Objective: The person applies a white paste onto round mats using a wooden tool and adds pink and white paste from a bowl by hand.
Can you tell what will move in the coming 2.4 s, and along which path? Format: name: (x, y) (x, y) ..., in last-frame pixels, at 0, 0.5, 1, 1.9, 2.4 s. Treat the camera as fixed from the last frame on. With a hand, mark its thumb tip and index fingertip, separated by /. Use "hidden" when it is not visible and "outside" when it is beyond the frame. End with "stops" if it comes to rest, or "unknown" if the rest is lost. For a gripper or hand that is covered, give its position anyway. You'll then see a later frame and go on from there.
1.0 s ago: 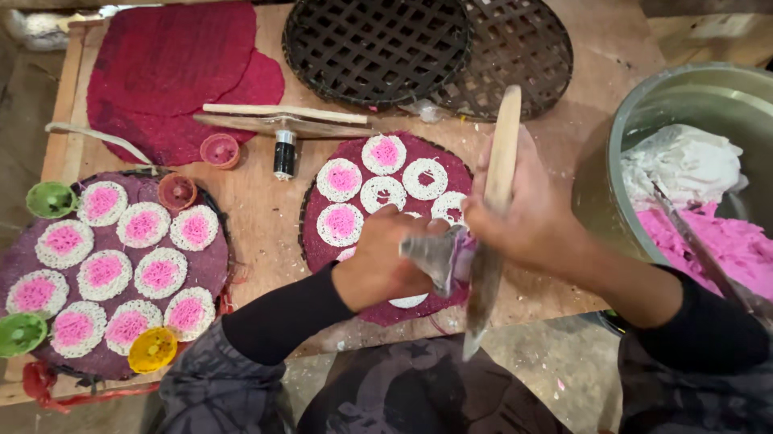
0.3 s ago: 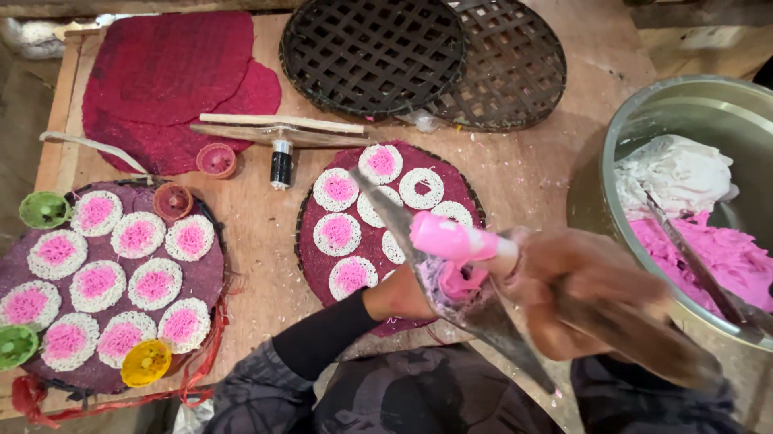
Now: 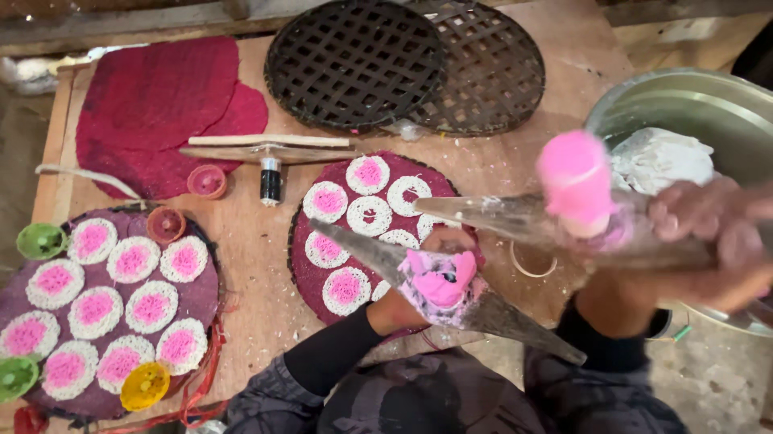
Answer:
wooden press plunger with white peg: (598, 223) (420, 192) (416, 179) (424, 184) (432, 188)
wooden dough press mold with two handles: (442, 289) (430, 266) (430, 249) (436, 272) (441, 276)
long thin dough knife: (679, 250) (679, 250) (679, 250) (720, 216) (718, 181)
left hand: (474, 290)/(468, 243) (445, 226)/(417, 205) (432, 206)/(408, 191) (413, 225)/(401, 205) (434, 225)/(413, 213)
right hand: (744, 240)/(732, 223) (595, 206)/(586, 195) (460, 257)/(465, 238) (707, 214)/(702, 222) (663, 190)/(688, 177)

